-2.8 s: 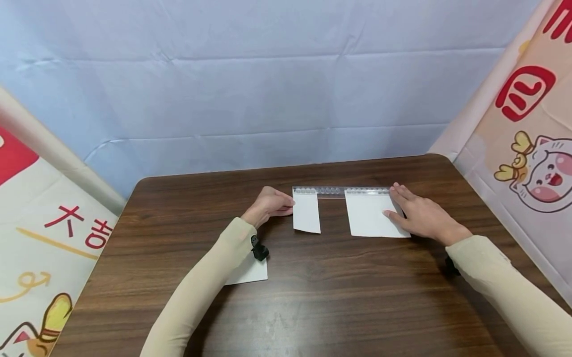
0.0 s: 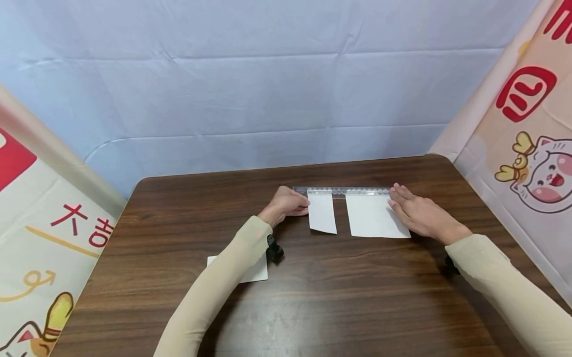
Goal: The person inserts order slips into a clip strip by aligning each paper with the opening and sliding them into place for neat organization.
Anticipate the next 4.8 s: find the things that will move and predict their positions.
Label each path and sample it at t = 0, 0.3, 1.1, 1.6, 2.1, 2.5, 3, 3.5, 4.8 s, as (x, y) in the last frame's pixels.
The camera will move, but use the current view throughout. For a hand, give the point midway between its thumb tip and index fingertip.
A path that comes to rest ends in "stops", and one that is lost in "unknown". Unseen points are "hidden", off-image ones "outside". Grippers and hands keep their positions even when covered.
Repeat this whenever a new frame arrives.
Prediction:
white paper order slip: (322, 212) (324, 211) (331, 211) (334, 211) stops
left hand: (317, 203) (319, 202) (325, 203) (327, 202) (329, 202) (330, 203) (330, 203) (331, 204) (305, 205)

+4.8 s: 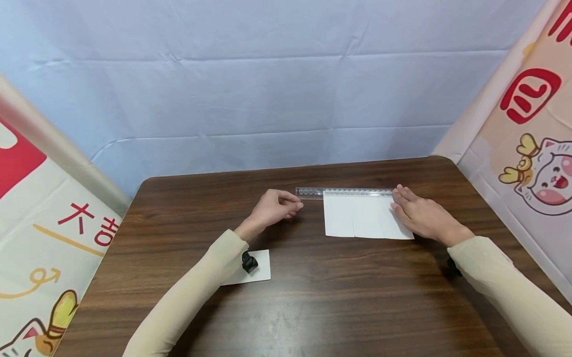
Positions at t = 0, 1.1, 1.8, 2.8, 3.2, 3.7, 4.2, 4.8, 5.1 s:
white paper order slip: (240, 269) (240, 269) (240, 269) (240, 269) (240, 269) (242, 271) (244, 270) (250, 259) (255, 249)
left hand: (308, 205) (278, 244) (267, 253) (258, 262) unknown

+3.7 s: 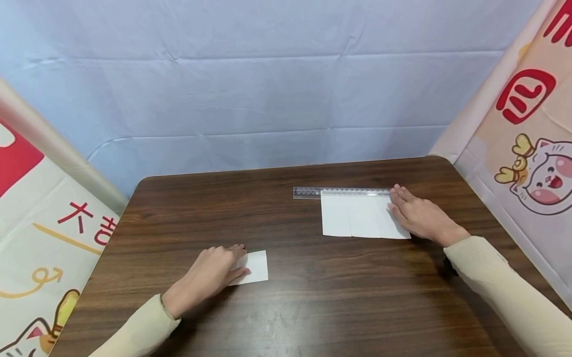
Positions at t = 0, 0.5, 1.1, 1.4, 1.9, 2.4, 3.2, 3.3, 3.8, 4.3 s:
white paper order slip: (240, 270) (241, 269) (248, 258) (253, 248) (259, 237) (267, 226) (272, 213) (273, 213) (275, 207) (277, 205)
left hand: (254, 264) (251, 255) (254, 242) (256, 233) (258, 223) (263, 214) (268, 208) (268, 207) (269, 201) (272, 201)

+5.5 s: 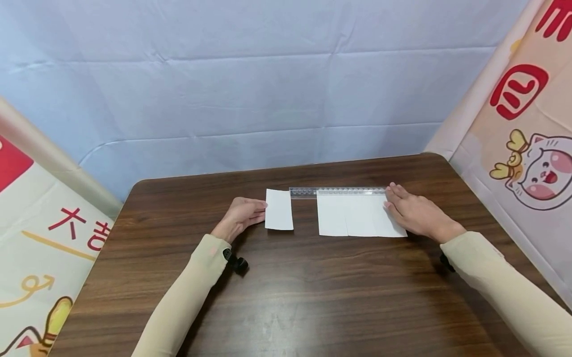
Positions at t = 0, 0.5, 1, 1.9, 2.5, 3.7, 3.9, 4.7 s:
white paper order slip: (279, 209) (281, 210) (285, 210) (293, 211) (298, 211) (305, 210) stops
left hand: (274, 204) (277, 204) (281, 203) (289, 202) (293, 203) (301, 203) stops

